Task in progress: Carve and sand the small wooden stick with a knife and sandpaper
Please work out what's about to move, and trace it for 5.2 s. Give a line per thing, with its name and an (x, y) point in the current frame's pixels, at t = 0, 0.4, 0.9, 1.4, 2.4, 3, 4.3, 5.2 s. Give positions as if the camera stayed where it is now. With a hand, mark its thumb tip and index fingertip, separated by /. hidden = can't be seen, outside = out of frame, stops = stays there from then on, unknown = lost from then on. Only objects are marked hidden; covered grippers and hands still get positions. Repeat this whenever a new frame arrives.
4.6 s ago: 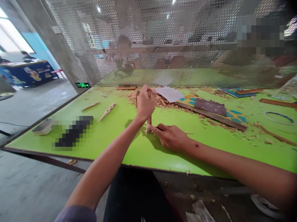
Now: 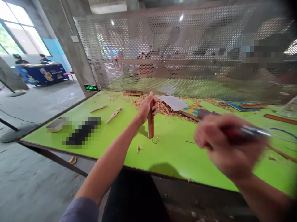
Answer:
small reddish wooden stick: (151, 121) (151, 119) (157, 119) (157, 120) (152, 121) (150, 122) (152, 123) (151, 120)
carving knife with dark red handle: (227, 128) (176, 117) (167, 125) (162, 125) (159, 128) (164, 133) (159, 137) (159, 133)
left hand: (153, 89)/(155, 103) (154, 94)/(157, 102) (162, 97)/(162, 102) (163, 99)/(159, 104) (151, 95)/(148, 103) (143, 95)/(140, 104) (152, 97)/(146, 105) (152, 91)/(149, 100)
right hand: (198, 125)/(196, 134) (169, 119)/(178, 125) (164, 127)/(170, 132) (163, 126)/(164, 128) (160, 130)/(161, 132) (166, 134)/(167, 135) (160, 138)/(162, 137) (162, 136)/(163, 135)

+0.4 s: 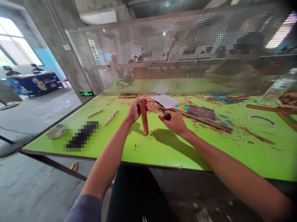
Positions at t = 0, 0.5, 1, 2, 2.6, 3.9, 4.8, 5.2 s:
carving knife with dark red handle: (166, 115) (160, 122) (156, 123) (153, 126) (158, 130) (153, 134) (153, 131) (152, 130)
left hand: (145, 95)/(148, 102) (150, 98)/(152, 102) (152, 99)/(150, 104) (142, 96)/(140, 104) (135, 98)/(133, 106) (143, 99)/(138, 106) (142, 94)/(141, 101) (143, 96)/(140, 102)
right hand: (160, 116)/(168, 121) (157, 124)/(162, 128) (156, 124)/(157, 126) (154, 128)/(156, 129) (160, 131)/(161, 132) (154, 135)/(156, 134) (155, 133)/(157, 132) (154, 133)/(151, 128)

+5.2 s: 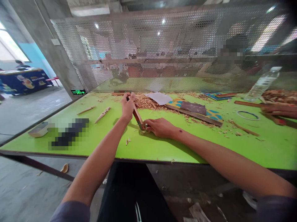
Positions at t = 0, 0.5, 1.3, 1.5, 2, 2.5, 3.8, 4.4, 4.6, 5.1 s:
small reddish wooden stick: (137, 115) (137, 116) (137, 117) (137, 117) (137, 117) (137, 118) (139, 112) (145, 113) (145, 112) (152, 106)
carving knife with dark red handle: (145, 126) (144, 127) (150, 131) (149, 131) (147, 128) (149, 131) (156, 120) (155, 120) (158, 117) (167, 115)
left hand: (135, 91)/(133, 97) (136, 97)/(133, 96) (137, 98)/(132, 97) (137, 99)/(132, 97) (137, 99)/(132, 97) (134, 100)/(130, 98) (138, 94)/(143, 93) (149, 108)/(145, 96) (147, 105)/(142, 96) (152, 110)/(149, 97)
right hand: (147, 129)/(144, 124) (148, 130)/(138, 125) (155, 134)/(145, 132) (152, 133)/(144, 131) (150, 133)/(139, 127) (154, 134)/(145, 132) (156, 125)/(154, 124) (150, 126)/(154, 125) (150, 124)/(151, 121) (157, 111)/(156, 108)

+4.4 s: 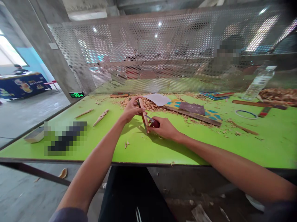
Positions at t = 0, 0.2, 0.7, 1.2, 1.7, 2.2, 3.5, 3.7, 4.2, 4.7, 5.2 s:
small reddish wooden stick: (143, 115) (144, 114) (150, 108) (154, 110) (143, 115) (143, 114) (145, 115) (145, 117) (143, 127) (143, 128) (143, 130)
carving knife with dark red handle: (153, 121) (156, 119) (166, 116) (165, 110) (160, 113) (161, 112) (157, 110) (157, 110) (156, 109) stops
left hand: (147, 110)/(143, 98) (145, 107)/(140, 98) (150, 112)/(147, 99) (151, 103)/(150, 103) (146, 100)/(144, 100) (150, 104)/(148, 101) (156, 109)/(151, 109) (156, 109)/(152, 113) (156, 108)/(152, 117) unknown
right hand: (148, 128)/(152, 127) (149, 126)/(150, 123) (155, 113)/(154, 110) (155, 111)/(154, 106) (156, 115)/(156, 116) (156, 113)/(158, 113) (156, 112)/(158, 113) (158, 111)/(159, 112) (161, 111)/(160, 112) stops

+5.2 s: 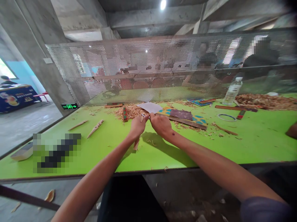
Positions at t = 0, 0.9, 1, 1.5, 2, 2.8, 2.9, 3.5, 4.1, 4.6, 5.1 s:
small reddish wooden stick: (137, 138) (138, 132) (137, 131) (138, 124) (141, 125) (142, 126) (141, 125) stops
carving knife with dark red handle: (149, 116) (156, 113) (156, 114) (155, 116) (150, 116) (147, 120) (147, 128) (145, 134) (146, 125) (144, 123) (146, 127)
left hand: (148, 115)/(144, 124) (147, 111)/(143, 116) (144, 109)/(144, 114) (135, 104)/(139, 110) (142, 109)/(142, 105) (143, 109)/(144, 107) (143, 109)/(143, 107) (137, 107)/(137, 107) (140, 109)/(139, 108) stops
right hand: (154, 118)/(154, 118) (158, 115)/(160, 114) (158, 116)/(159, 115) (153, 117)/(155, 116) (150, 120)/(149, 120) (147, 123)/(150, 124) (147, 129)/(150, 130) (146, 136)/(148, 136) (146, 127)/(146, 127) (145, 126)/(147, 128) (147, 130)/(148, 131)

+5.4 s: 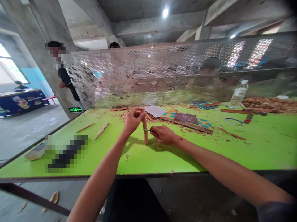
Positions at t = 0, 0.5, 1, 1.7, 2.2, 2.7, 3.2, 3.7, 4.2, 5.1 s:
small reddish wooden stick: (145, 128) (143, 127) (143, 127) (142, 128) (143, 127) (143, 126) (146, 122) (146, 120) (145, 124) (150, 114)
carving knife with dark red handle: (151, 131) (149, 136) (151, 136) (153, 128) (154, 128) (157, 125) (159, 123) (159, 122) (160, 123) (164, 119)
left hand: (147, 113)/(145, 111) (145, 113)/(142, 111) (144, 112)/(140, 111) (144, 112)/(141, 111) (145, 114)/(142, 111) (147, 119)/(146, 113) (149, 122)/(150, 115) (150, 122)/(150, 116) (147, 117)/(143, 112) (140, 118)/(139, 115)
right hand: (151, 133)/(152, 134) (150, 137)/(152, 138) (152, 138)/(154, 139) (152, 129)/(153, 131) (152, 130)/(153, 131) (155, 126)/(153, 125) (156, 125)/(154, 124) (156, 124)/(154, 124) (156, 124)/(154, 123) (160, 119)/(159, 119)

